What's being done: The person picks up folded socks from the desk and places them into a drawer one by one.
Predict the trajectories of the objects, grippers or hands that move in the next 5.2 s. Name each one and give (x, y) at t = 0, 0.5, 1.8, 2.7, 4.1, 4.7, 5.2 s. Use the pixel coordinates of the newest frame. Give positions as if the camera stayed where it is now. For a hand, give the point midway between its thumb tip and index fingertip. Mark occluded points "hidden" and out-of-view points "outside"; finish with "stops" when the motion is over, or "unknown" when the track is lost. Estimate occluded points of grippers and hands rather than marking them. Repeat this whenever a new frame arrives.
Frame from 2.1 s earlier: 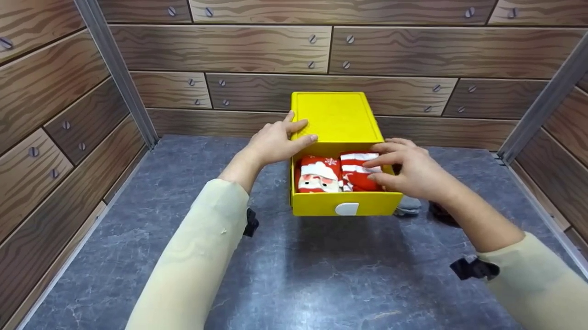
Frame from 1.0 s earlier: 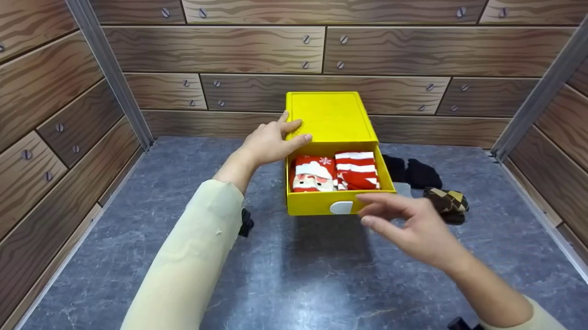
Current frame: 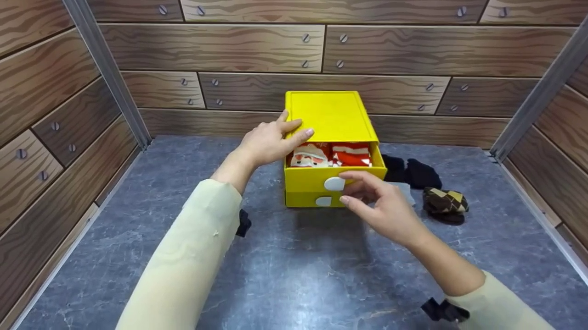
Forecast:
yellow plastic drawer with white handle: (334, 178) (333, 161) (331, 154) stops
yellow plastic drawer with white handle: hidden (326, 179) (326, 179) (326, 179) (326, 181) (328, 191) (329, 198)
left hand: (315, 131) (316, 137) (314, 144) stops
right hand: (346, 192) (343, 173) (344, 165) (349, 182) (338, 190) (341, 211) (342, 224)

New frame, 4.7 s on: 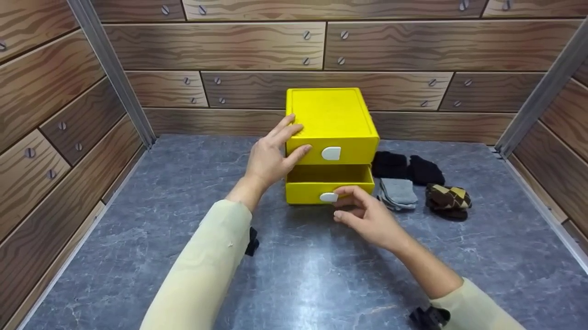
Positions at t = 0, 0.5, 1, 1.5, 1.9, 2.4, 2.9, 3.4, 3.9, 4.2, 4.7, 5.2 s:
yellow plastic drawer with white handle: (329, 187) (330, 194) (332, 199) (333, 204) stops
right hand: (342, 207) (343, 220) (345, 227) (347, 235) (348, 239) (349, 242) (353, 239) (392, 221) (451, 162) (462, 162) (460, 177) (450, 192)

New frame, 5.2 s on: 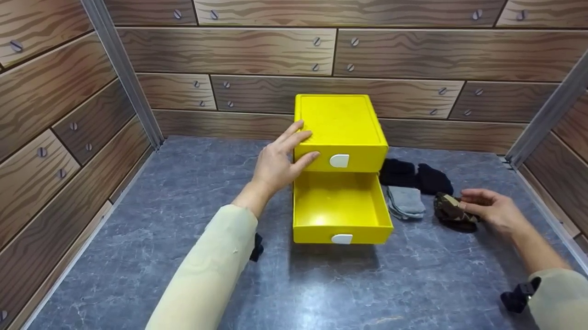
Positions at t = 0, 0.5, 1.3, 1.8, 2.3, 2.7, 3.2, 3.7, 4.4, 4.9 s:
brown and yellow argyle socks: (456, 211) (454, 211) (454, 212) (454, 212) (455, 212) (455, 200) (409, 187) (357, 196) (327, 202) (319, 208)
right hand: (459, 203) (462, 204) (462, 207) (462, 213) (464, 212) (467, 197) (424, 186) (371, 193) (338, 196) (328, 202)

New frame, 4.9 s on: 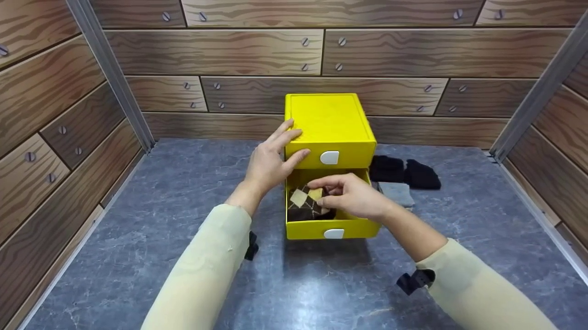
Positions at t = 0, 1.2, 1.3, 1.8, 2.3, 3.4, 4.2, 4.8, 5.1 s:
right hand: (320, 198) (321, 205) (321, 203) (346, 190) (397, 165) (415, 179) (411, 185) (406, 191) (406, 191)

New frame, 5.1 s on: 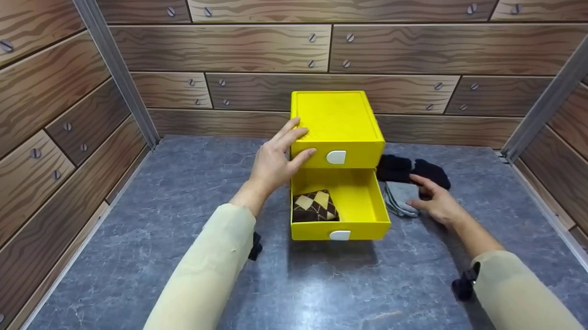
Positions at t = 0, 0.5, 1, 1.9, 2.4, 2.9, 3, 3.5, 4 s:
folded light gray socks: (402, 199) (403, 199) (403, 199) (406, 194) (411, 184) (403, 183) (400, 183) (375, 187) (361, 193)
right hand: (414, 191) (413, 193) (414, 201) (417, 196) (420, 185) (414, 183) (410, 183) (387, 187) (371, 194)

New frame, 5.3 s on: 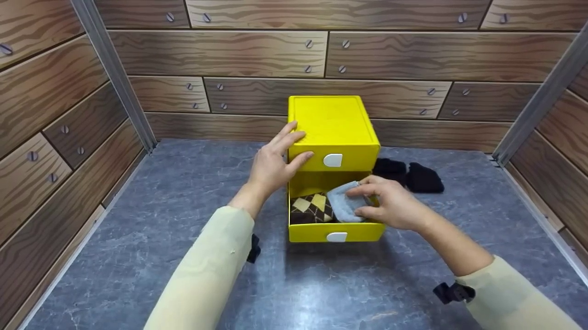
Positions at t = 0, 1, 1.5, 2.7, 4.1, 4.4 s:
yellow plastic drawer with white handle: (336, 214) (336, 214) (336, 214) (336, 214) (334, 203) (332, 195)
right hand: (357, 207) (364, 203) (377, 198) (353, 244) (345, 222) (343, 213)

